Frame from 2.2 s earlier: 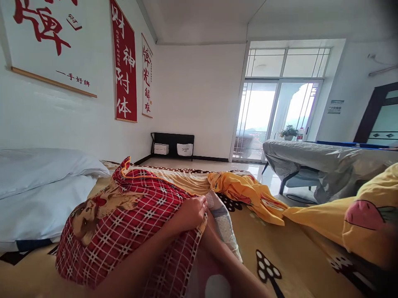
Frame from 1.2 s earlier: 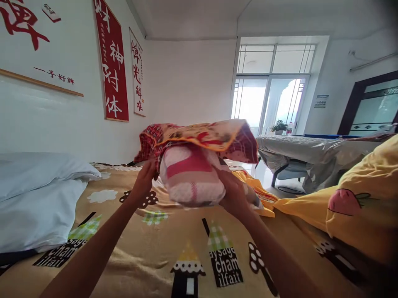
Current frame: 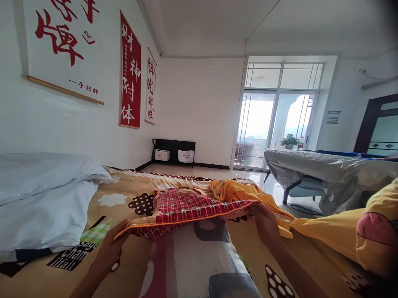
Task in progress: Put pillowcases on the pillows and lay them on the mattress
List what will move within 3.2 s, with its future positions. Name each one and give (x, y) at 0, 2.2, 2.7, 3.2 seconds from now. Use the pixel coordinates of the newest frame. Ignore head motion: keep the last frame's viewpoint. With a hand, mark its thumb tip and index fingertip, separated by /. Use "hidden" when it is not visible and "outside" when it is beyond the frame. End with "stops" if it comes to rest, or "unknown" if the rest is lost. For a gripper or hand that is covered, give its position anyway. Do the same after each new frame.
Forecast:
red plaid pillowcase: (190, 207) hidden (188, 215) (185, 215)
left hand: (133, 224)/(132, 226) (180, 243)/(186, 239) (214, 294)/(199, 240) (202, 291)/(205, 253)

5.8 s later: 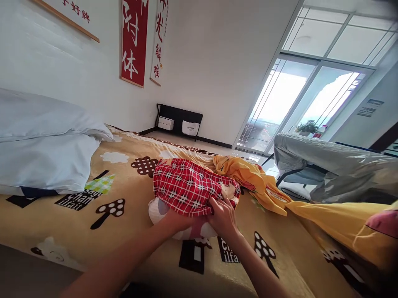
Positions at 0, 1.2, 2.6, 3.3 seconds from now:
red plaid pillowcase: (192, 187) (197, 191) (218, 199) (299, 173)
white and grey patterned pillow: (183, 222) (180, 217) (220, 187) (259, 168)
left hand: (199, 214)/(204, 201) (156, 203)/(158, 191) (172, 146)/(172, 147) (208, 173)/(191, 183)
right hand: (211, 208)/(209, 208) (219, 223)/(216, 224) (271, 172)/(269, 174) (315, 76)/(303, 81)

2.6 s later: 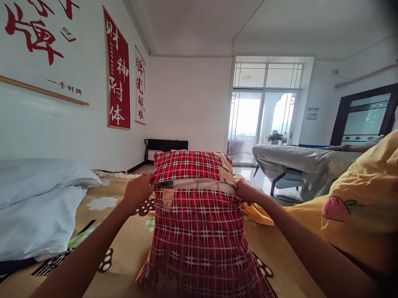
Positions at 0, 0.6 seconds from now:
red plaid pillowcase: (198, 223) (235, 187)
white and grey patterned pillow: (198, 211) (212, 189)
left hand: (151, 183)/(153, 183) (178, 201)/(168, 213)
right hand: (237, 187)/(237, 189) (225, 126)/(223, 127)

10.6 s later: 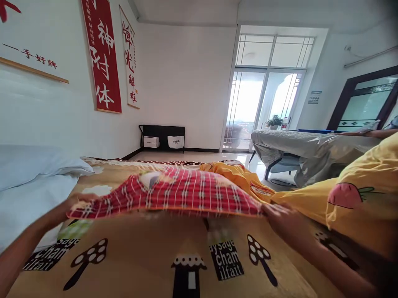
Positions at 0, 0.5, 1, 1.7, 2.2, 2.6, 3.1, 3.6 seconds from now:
red plaid pillowcase: (180, 192) (181, 215) (181, 228) stops
white and grey patterned pillow: (168, 186) (161, 205) (164, 220) stops
right hand: (269, 212)/(259, 211) (287, 247)/(274, 243) unknown

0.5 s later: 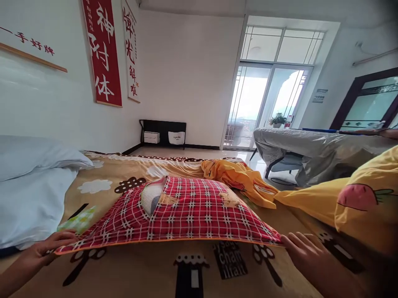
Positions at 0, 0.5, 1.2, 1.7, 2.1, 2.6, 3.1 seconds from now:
red plaid pillowcase: (183, 211) (183, 224) stops
white and grey patterned pillow: (165, 201) (168, 217) stops
left hand: (63, 243)/(79, 240) (102, 195)/(106, 189) (174, 189)/(173, 186) stops

